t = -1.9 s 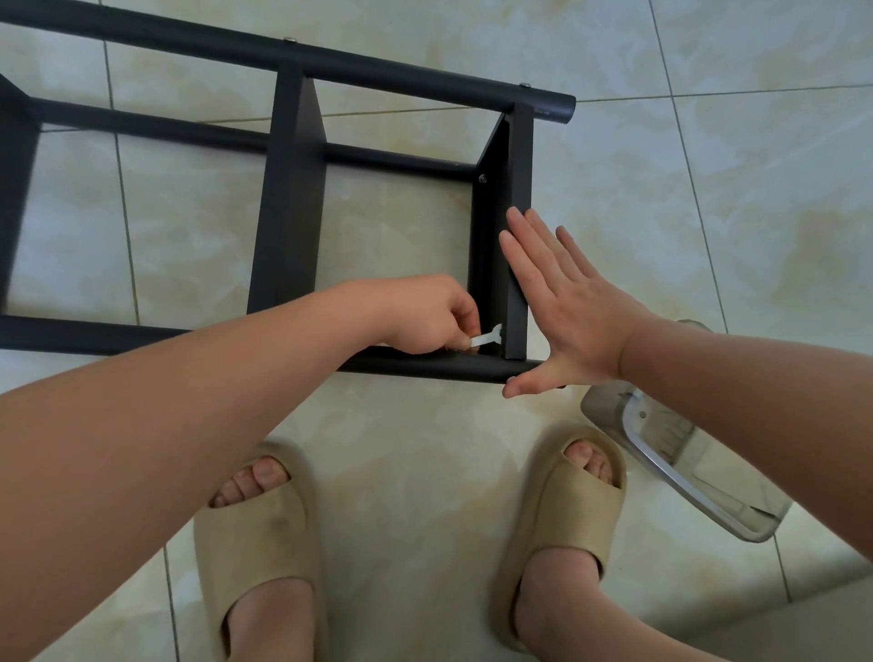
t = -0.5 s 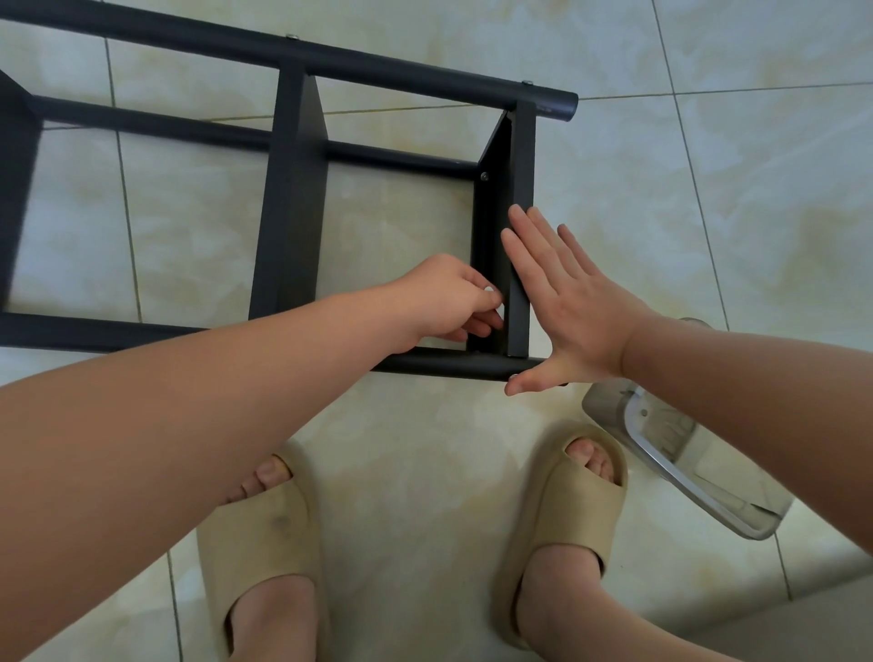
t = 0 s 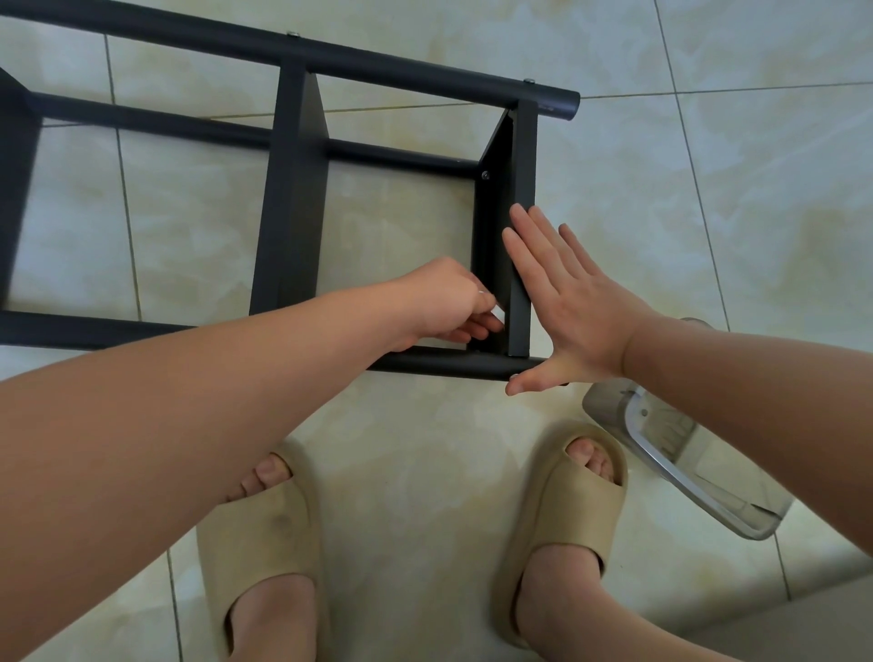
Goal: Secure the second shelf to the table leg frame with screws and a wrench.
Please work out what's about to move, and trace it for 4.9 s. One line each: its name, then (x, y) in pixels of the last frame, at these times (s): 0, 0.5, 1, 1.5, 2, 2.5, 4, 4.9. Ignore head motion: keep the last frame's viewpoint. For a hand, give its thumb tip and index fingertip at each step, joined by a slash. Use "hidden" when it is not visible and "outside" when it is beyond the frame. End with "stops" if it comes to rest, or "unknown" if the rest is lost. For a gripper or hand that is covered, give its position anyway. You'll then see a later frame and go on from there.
black three-shelf table frame: (291, 195) (291, 195) (291, 195) (292, 195) (292, 195) (292, 194) (292, 195) (283, 171)
small silver wrench: (492, 307) (489, 319) (488, 332) (486, 334) (495, 313) (496, 301) (491, 330) (375, 276)
left hand: (491, 296)/(495, 307) (478, 306)/(485, 318) (475, 330)/(481, 339) (477, 337)/(481, 339) (499, 303)/(495, 307) (502, 295)/(500, 297) (480, 332)/(490, 340) (338, 268)/(355, 261)

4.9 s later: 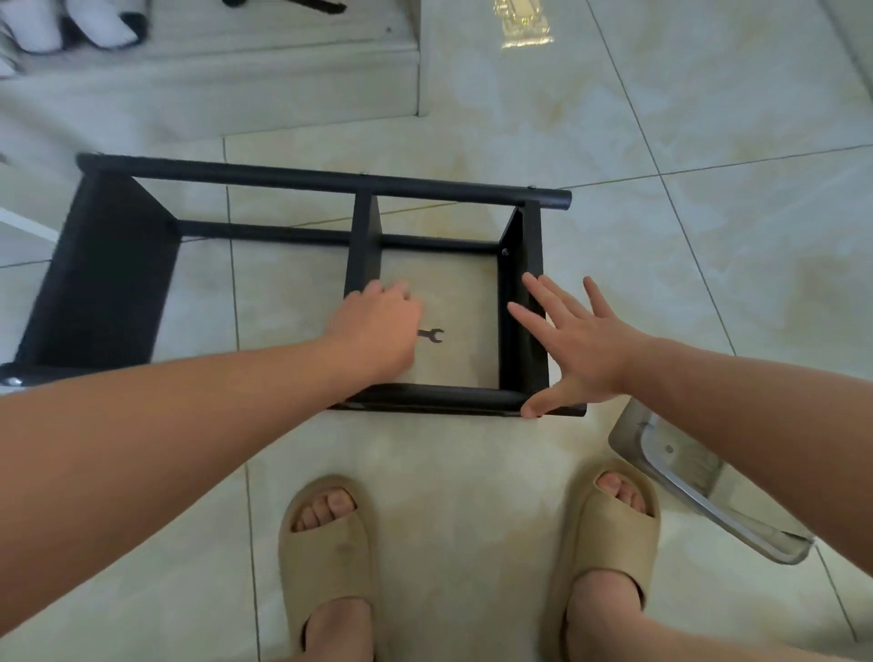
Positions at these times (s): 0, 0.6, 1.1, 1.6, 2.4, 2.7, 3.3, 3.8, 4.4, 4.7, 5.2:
black three-shelf table frame: (363, 266) (354, 289) (441, 297) (455, 297) (436, 280) stops
small silver wrench: (426, 334) (355, 350) (471, 361) (426, 365) (432, 347) (439, 346) (440, 343) (438, 346) (435, 351) (436, 359) (434, 367)
left hand: (399, 330)/(410, 324) (348, 350)/(343, 362) (461, 373)/(453, 384) (412, 361)/(418, 365) (421, 346)/(429, 345) (442, 338)/(440, 343) (446, 337)/(444, 339) (441, 341)/(441, 348) (437, 345)/(440, 355) (430, 352)/(433, 361) (427, 369)/(429, 376)
right hand: (515, 406)/(514, 292) (406, 411)/(406, 384) (524, 405)/(529, 398) (457, 436)/(445, 328) (436, 405)/(440, 303) stops

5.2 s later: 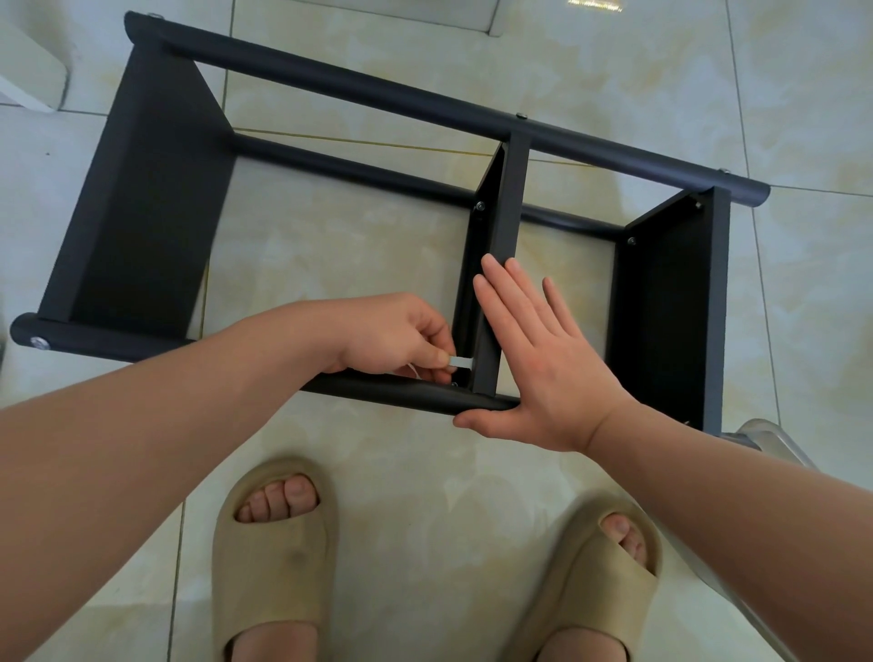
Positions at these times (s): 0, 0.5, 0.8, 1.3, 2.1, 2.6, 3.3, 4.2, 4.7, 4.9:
small silver wrench: (457, 362) (458, 370) (450, 372) (463, 345) (466, 325) (463, 333) (460, 350) (453, 370) (465, 348) (463, 331)
left hand: (447, 361)/(449, 372) (452, 373)/(450, 382) (442, 367)/(449, 366) (468, 336)/(466, 334) (473, 328)/(471, 326) (469, 328)/(467, 335) (452, 339)/(456, 351) (444, 374)/(449, 377) (466, 342)/(470, 352) (469, 323)/(468, 333)

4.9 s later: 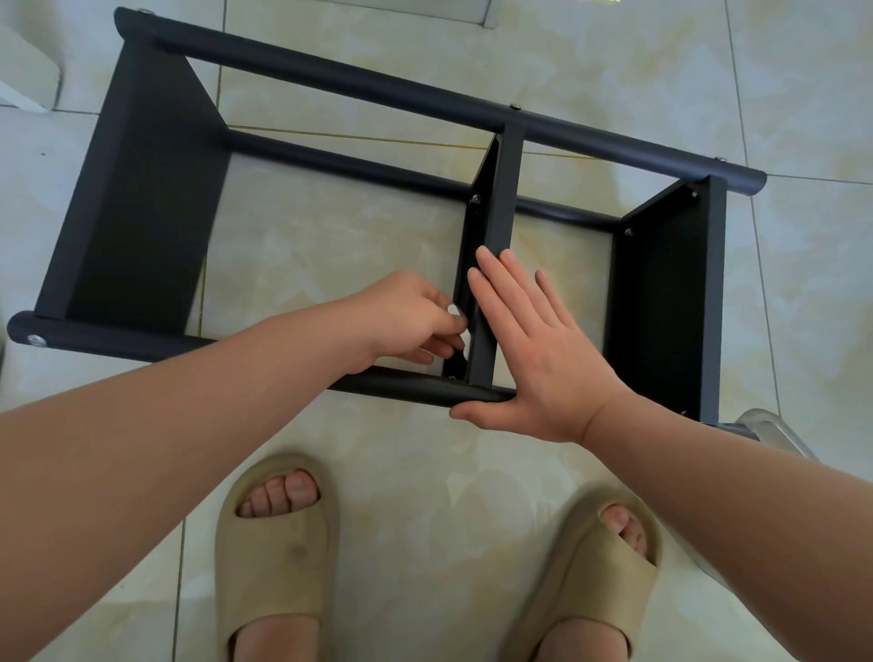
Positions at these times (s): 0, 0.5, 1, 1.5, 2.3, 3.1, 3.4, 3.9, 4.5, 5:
black three-shelf table frame: (487, 244) (487, 245) (487, 243) (487, 244) (486, 242) (484, 263) (483, 264) (438, 430) (445, 594) (475, 597)
small silver wrench: (460, 325) (462, 327) (457, 335) (457, 350) (447, 362) (481, 69) (471, 36) (387, 183) (390, 482) (420, 571)
left hand: (466, 317)/(464, 327) (470, 327)/(471, 335) (460, 332)/(465, 344) (447, 345)/(454, 355) (425, 357)/(428, 367) (445, 85)/(449, 76) (425, 54)/(430, 44) (307, 228)/(313, 183) (327, 502)/(342, 504) (364, 579)/(365, 572)
right hand: (447, 404)/(476, 270) (447, 405)/(475, 270) (447, 405)/(475, 270) (446, 406)/(475, 271) (448, 407)/(474, 272) (546, 169)/(557, 111) (577, 122)/(579, 112) (572, 360)/(586, 313) (587, 637)/(613, 576) outside/(588, 584)

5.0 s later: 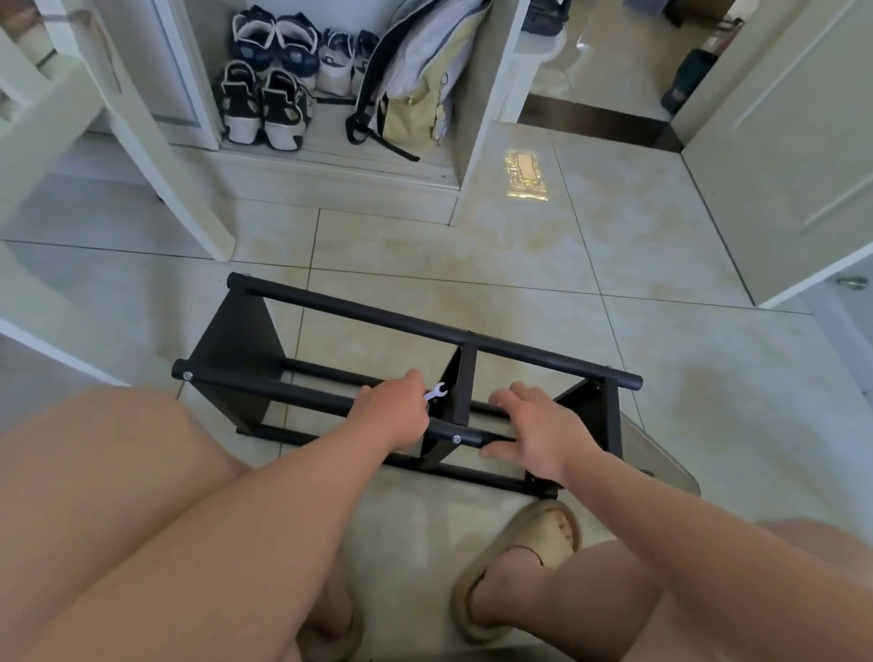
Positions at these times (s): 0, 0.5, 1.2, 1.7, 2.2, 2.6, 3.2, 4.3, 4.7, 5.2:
small silver wrench: (432, 393) (430, 422) (441, 402) (445, 391) (445, 400) (445, 409) (440, 414) (436, 408) (443, 404) (444, 389)
left hand: (414, 395)/(413, 396) (421, 421)/(425, 421) (445, 394)/(440, 389) (446, 388)/(442, 385) (444, 398)/(446, 403) (436, 401)/(444, 407) (429, 412)/(439, 419) (421, 407)/(427, 408) (443, 394)/(441, 404) (443, 384)/(448, 385)
right hand: (479, 449)/(492, 405) (438, 462)/(454, 354) (438, 456)/(460, 352) (436, 455)/(458, 353) (437, 455)/(457, 353) (436, 455)/(457, 354) (436, 454)/(457, 354) stops

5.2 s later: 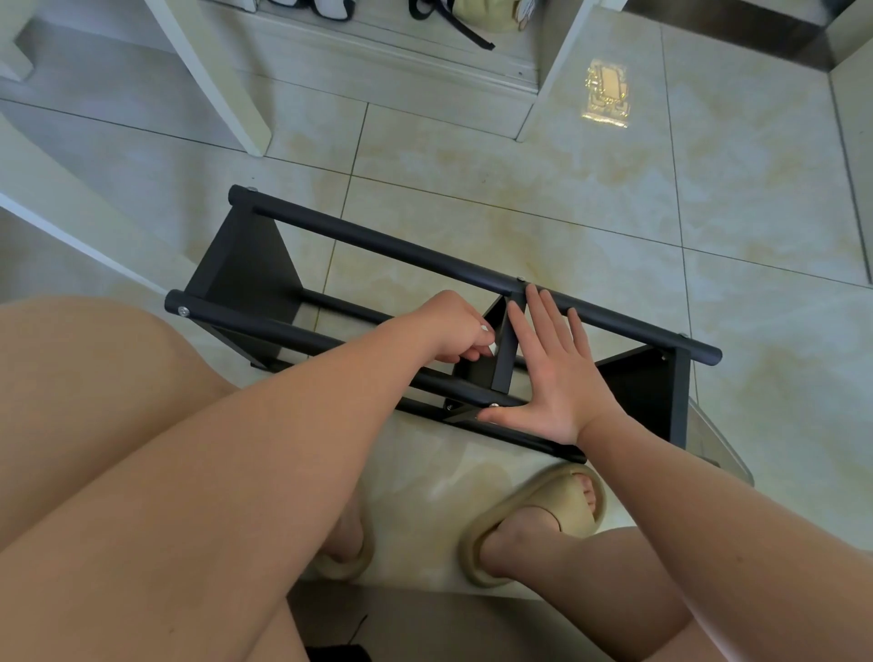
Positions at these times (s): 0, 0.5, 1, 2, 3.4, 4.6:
black three-shelf table frame: (492, 358) (493, 358) (492, 359) (491, 360) (490, 342) (504, 260)
small silver wrench: (488, 340) (487, 350) (485, 363) (479, 372) (491, 254) hidden
left hand: (488, 334)/(494, 336) (489, 343)/(488, 358) (485, 348)/(485, 365) (467, 367)/(472, 380) (465, 256)/(467, 269) (456, 227)/(463, 219)
right hand: (474, 409)/(512, 299) (474, 409)/(512, 301) (471, 413)/(511, 302) (472, 414)/(510, 302) (493, 376)/(511, 277) (542, 283)/(565, 286)

